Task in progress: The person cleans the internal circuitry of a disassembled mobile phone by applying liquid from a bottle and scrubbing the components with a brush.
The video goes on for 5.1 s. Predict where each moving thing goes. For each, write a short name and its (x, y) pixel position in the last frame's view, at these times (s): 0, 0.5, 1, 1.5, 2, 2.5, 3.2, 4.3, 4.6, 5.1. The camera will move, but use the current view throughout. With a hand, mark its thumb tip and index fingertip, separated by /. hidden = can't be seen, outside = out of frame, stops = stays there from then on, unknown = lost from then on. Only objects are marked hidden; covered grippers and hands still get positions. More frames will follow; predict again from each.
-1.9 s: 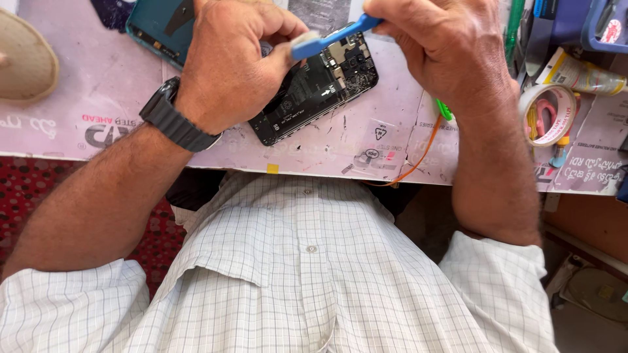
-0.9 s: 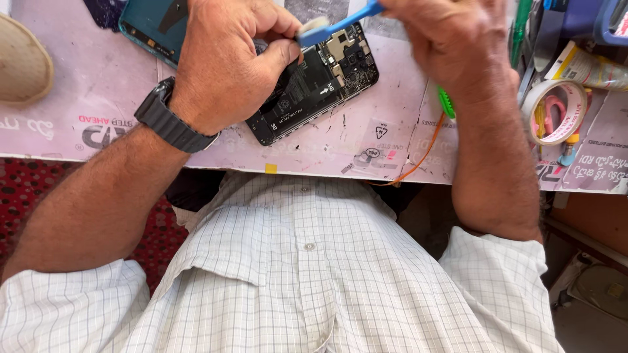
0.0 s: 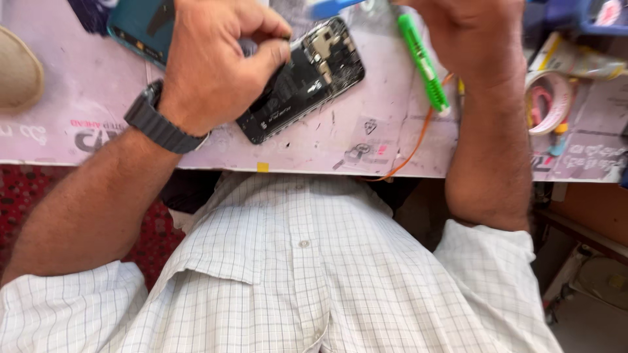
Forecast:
opened black mobile phone: (300, 81) (287, 47) (287, 47) (287, 47) (287, 47) (287, 47) (287, 47) (287, 47) (322, 28) (311, 68)
left hand: (283, 48)/(282, 40) outside unknown

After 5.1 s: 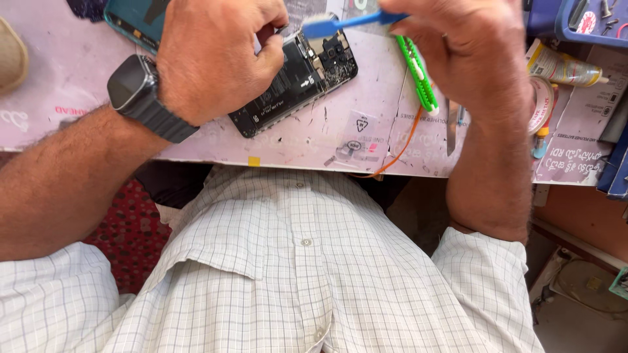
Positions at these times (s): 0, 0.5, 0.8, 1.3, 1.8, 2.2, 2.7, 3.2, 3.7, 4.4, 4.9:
blue toothbrush: (371, 19) (334, 23) (341, 19) (329, 46) (330, 41) (333, 31) (352, 26) (363, 21) (376, 33) (366, 57) (362, 52)
opened black mobile phone: (292, 80) (294, 84) (296, 85) (299, 85) (296, 86) (293, 88) (293, 95) (299, 87) (294, 93) (293, 99) (294, 99)
left hand: (270, 36)/(277, 26) (275, 39)/(283, 32) (279, 42)/(287, 34) (284, 44)/(286, 34) (287, 45)/(292, 41) (276, 50)/(285, 49) (275, 55)/(281, 43) (292, 85)/(275, 55) (283, 118)/(295, 50) (287, 75)/(281, 55) (292, 75)/(287, 46)
right hand: (397, 25)/(399, 7) (372, 20)/(360, 10) (368, 21)/(356, 14) (358, 42)/(347, 24) (362, 32)/(353, 19) (365, 25)/(351, 16) (396, 23)/(380, 14) (395, 22)/(383, 16) (404, 21)/(402, 13) (401, 50)/(385, 48) (402, 47)/(379, 48)

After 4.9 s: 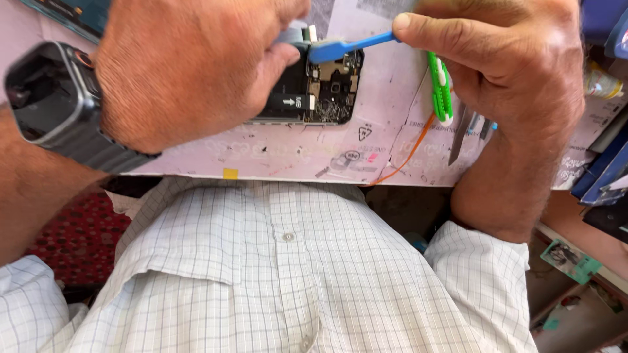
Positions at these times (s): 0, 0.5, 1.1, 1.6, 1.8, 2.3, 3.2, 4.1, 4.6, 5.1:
blue toothbrush: (383, 38) (380, 48) (380, 35) (373, 43) (374, 45) (376, 35) (371, 43) (394, 17) (375, 41) (378, 27)
left hand: (292, 60)/(288, 21) (291, 55)/(286, 14) (292, 54)/(289, 5) (291, 53)/(287, 4) (287, 53)/(277, 8) (287, 57)/outside (287, 53)/outside (285, 50)/(268, 15) (287, 50)/(264, 17) (284, 49)/(264, 19)
right hand: (432, 38)/(407, 38) (430, 38)/(408, 38) (421, 30)/(402, 37) (422, 26)/(400, 30) (414, 29)/(400, 33) (423, 23)/(403, 25) (412, 25)/(396, 30) (425, 16)/(409, 23) (421, 26)/(403, 28) (425, 18)/(401, 20)

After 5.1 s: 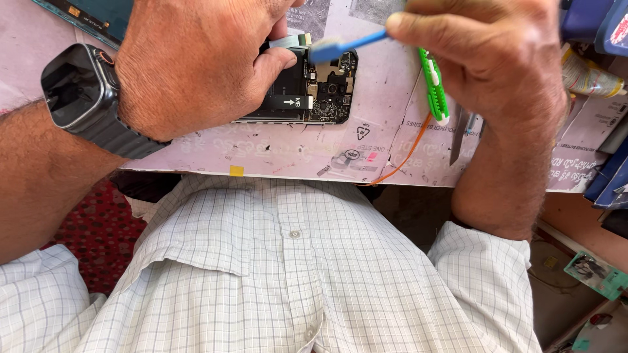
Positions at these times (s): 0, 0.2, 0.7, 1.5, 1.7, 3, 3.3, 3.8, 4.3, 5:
blue toothbrush: (377, 36) (373, 42) (376, 42) (373, 49) (378, 39) hidden (424, 41) (404, 122) (399, 211) (383, 123)
opened black mobile phone: (285, 85) (284, 86) (287, 85) (288, 88) (288, 86) (303, 74) (303, 74) (307, 72) (345, 164) (306, 64)
green utility knife: (433, 80) (433, 80) (433, 80) (433, 80) (433, 80) (433, 80) (452, 47) (392, 106) (384, 206) (363, 113)
left hand: (291, 57)/(273, 30) (290, 59)/(275, 28) (291, 59)/(280, 23) (289, 61)/(286, 21) (291, 61)/(272, 34) (307, 73)/(323, 20) (297, 79)/(309, 29) (303, 66)/(326, 21) (341, 159)/(360, 138) (294, 51)/(319, 13)
right hand: (419, 27)/(397, 28) (415, 29)/(396, 28) (420, 29)/(400, 31) (421, 35)/(400, 35) (417, 37)/(399, 37) (507, 26)/(514, 6) (413, 63)/(433, 37) (370, 132)/(374, 107) (379, 215)/(378, 190) (349, 128)/(344, 99)

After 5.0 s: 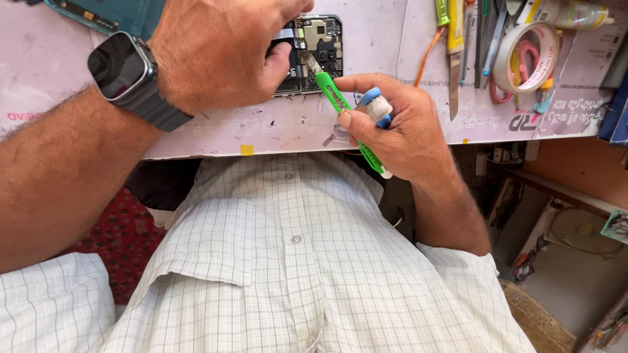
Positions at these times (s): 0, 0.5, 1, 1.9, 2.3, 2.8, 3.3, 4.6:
blue toothbrush: (378, 109) (381, 106) (380, 107) (380, 105) (377, 106) (376, 108) (430, 88) (332, 33)
opened black mobile phone: (290, 59) (297, 64) (301, 64) (301, 64) (296, 66) (291, 66) (287, 69) (283, 75)
green utility knife: (341, 108) (344, 104) (350, 101) (349, 97) (351, 97) (352, 92) (419, 59) (434, 85)
left hand: (279, 47)/(299, 5) (299, 51)/(317, 9) (290, 54)/(310, 18) (279, 64)/(304, 42) (290, 48)/(307, 21) (293, 42)/(297, 24) (288, 36)/(287, 31) (288, 49)/(280, 34)
right hand: (343, 118)/(336, 89) (345, 112)/(339, 81) (346, 114)/(341, 83) (346, 112)/(342, 82) (346, 113)/(342, 81) (346, 109)/(347, 79) (413, 78)/(423, 50) (307, 50)/(329, 27)

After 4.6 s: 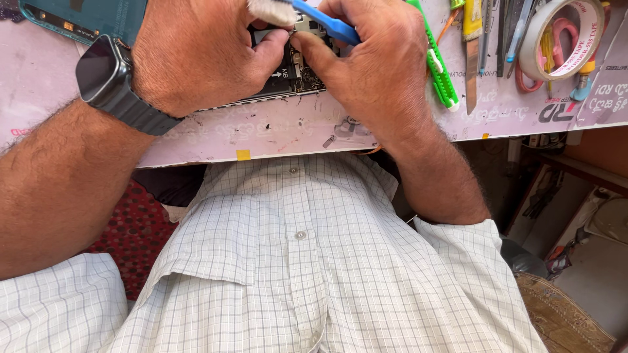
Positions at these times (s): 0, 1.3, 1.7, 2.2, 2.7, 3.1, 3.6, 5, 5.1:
blue toothbrush: (326, 21) (402, 24) (358, 23) outside (353, 4) (352, 8) outside (348, 11) (348, 18)
opened black mobile phone: (277, 69) (275, 65) (269, 67) (262, 69) (265, 68) (264, 70) (263, 68) stops
left hand: (283, 40)/(273, 24) (279, 31)/(276, 22) (272, 26)/(271, 22) (271, 22)/(277, 16) (268, 30)/(267, 27) (274, 27)/(272, 26) (277, 20)/(276, 22) (266, 14)/(270, 13) (267, 19)/(270, 18)
right hand: (300, 41)/(321, 15) (404, 47)/(417, 10) (402, 14)/(380, 5) outside outside outside outside (393, 4)/outside (389, 8)/outside

